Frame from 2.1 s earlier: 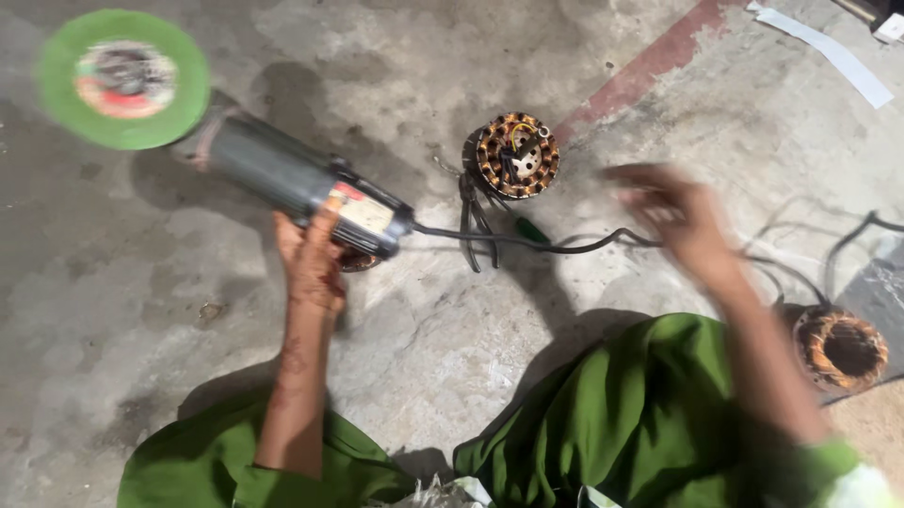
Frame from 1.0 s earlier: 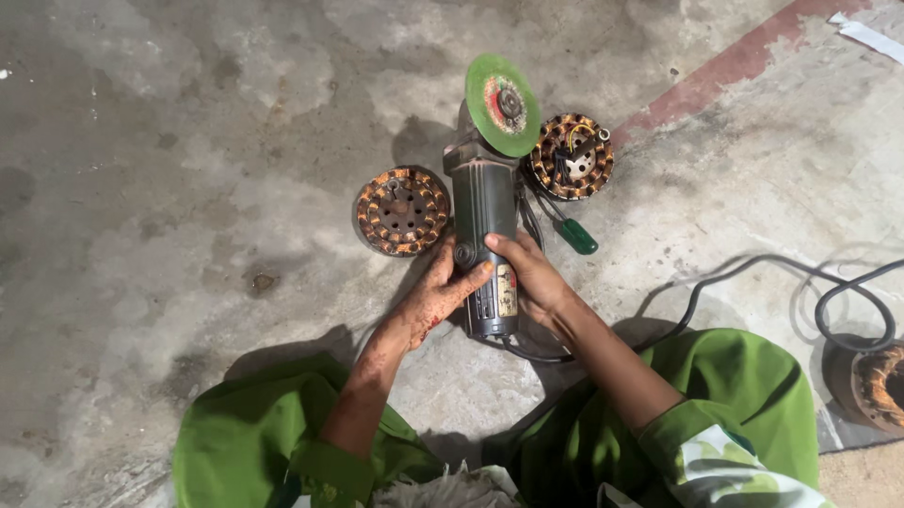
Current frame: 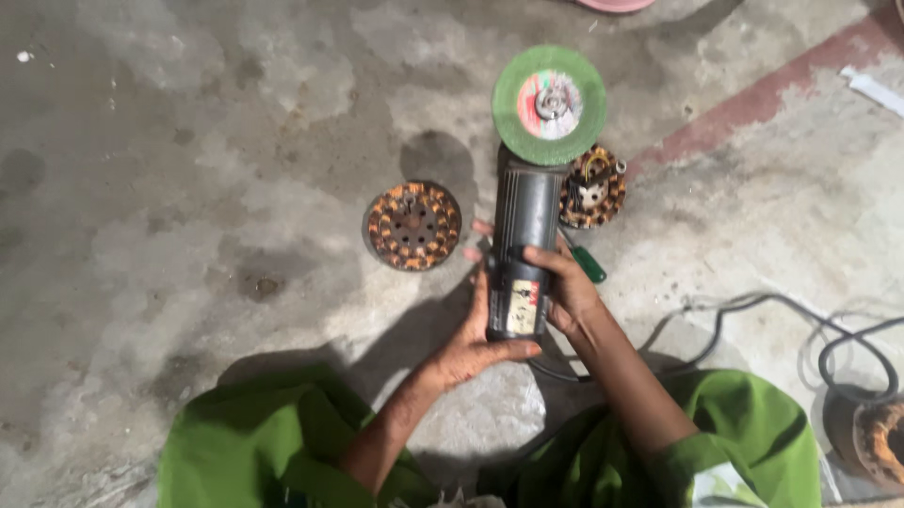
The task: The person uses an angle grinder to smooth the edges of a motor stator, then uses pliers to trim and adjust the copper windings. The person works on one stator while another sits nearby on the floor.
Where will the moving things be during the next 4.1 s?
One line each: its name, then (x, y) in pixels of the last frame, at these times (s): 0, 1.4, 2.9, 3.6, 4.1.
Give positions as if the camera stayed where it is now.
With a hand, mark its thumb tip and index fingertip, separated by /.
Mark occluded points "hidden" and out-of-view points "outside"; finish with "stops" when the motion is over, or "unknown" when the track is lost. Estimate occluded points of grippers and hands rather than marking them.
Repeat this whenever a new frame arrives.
left hand: (533, 347)/(479, 253) (512, 338)/(480, 259) stops
right hand: (526, 250)/(505, 209) (513, 248)/(499, 220) (515, 246)/(496, 229) (510, 240)/(494, 226) (512, 237)/(496, 218)

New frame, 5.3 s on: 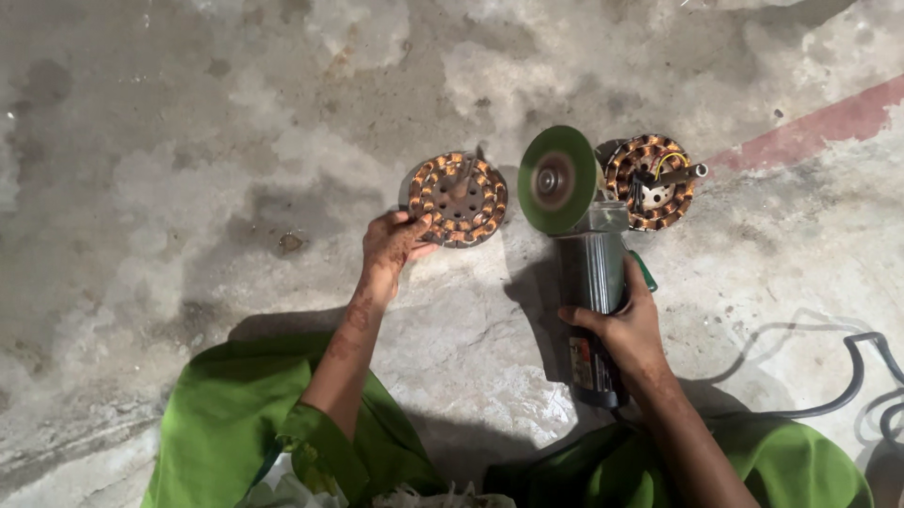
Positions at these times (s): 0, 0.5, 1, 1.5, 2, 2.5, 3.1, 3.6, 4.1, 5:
angle grinder with green disc: (592, 258) (576, 263) (578, 270) (569, 269) (567, 270) stops
right hand: (566, 316)/(604, 252) (549, 319)/(595, 251) (553, 327)/(598, 257) (543, 326)/(591, 253) (541, 328)/(591, 255) stops

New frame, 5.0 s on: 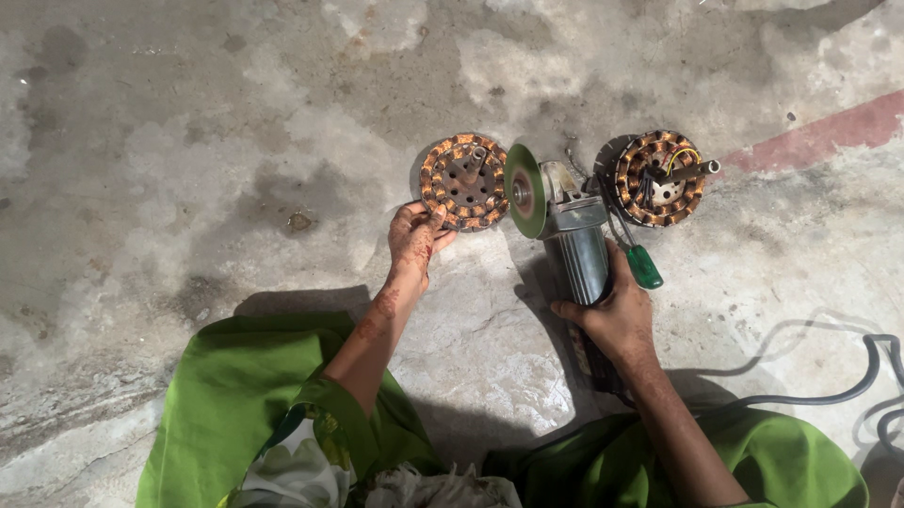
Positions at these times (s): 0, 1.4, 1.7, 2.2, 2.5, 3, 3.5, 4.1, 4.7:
left hand: (440, 210)/(436, 207) (457, 222)/(456, 222) (459, 222)/(459, 223) (459, 227)/(455, 226) (459, 224)/(455, 223) (460, 224)/(451, 227) stops

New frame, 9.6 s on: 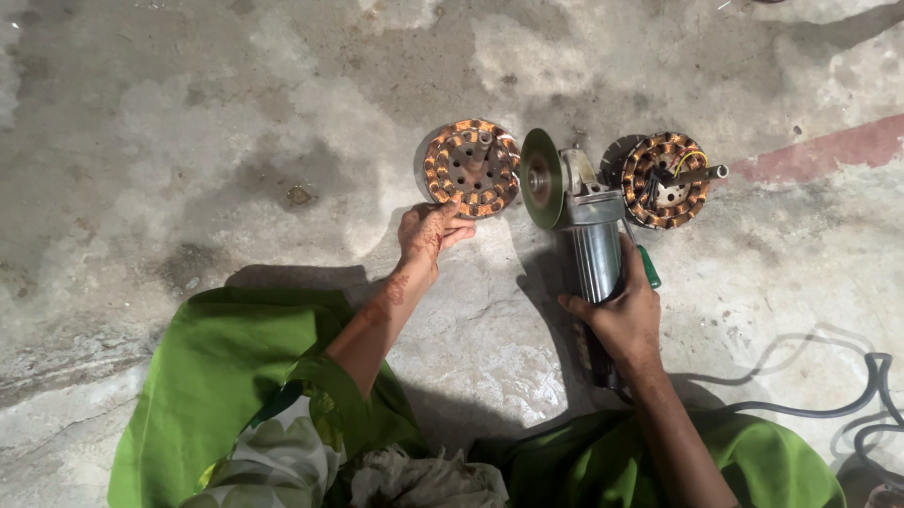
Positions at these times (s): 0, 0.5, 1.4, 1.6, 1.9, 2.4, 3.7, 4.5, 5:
left hand: (456, 197)/(454, 206) (459, 201)/(456, 208) (463, 204)/(467, 212) (464, 203)/(469, 213) (469, 204)/(472, 211) (468, 202)/(472, 211) (427, 175)/(420, 180) (447, 197)/(447, 196) (445, 194)/(442, 193)

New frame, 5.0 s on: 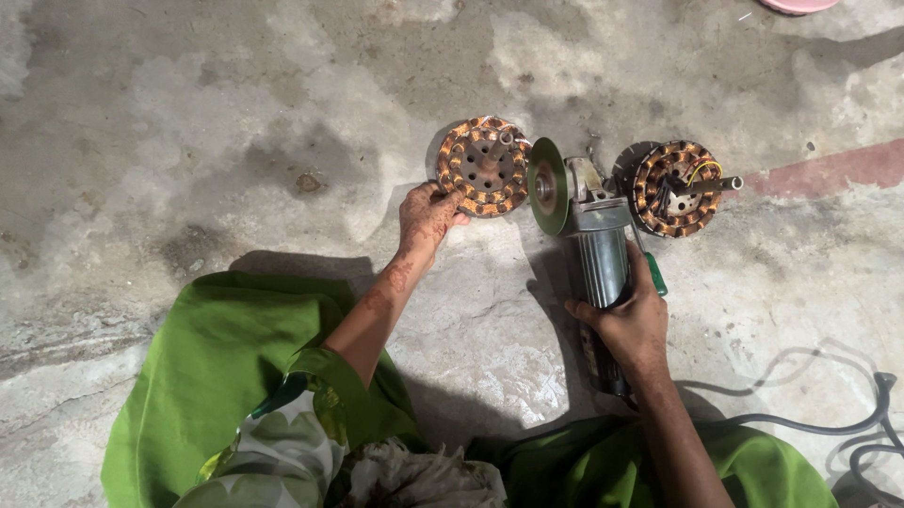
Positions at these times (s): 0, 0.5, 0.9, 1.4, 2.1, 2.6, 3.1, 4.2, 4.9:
left hand: (462, 193)/(458, 191) (461, 192)/(459, 190) (461, 191)/(460, 192) (462, 193)/(462, 194) (462, 195)/(462, 193) (471, 204)/(474, 202) (472, 204)/(474, 204) (476, 208)/(477, 207) (470, 191)/(465, 200)

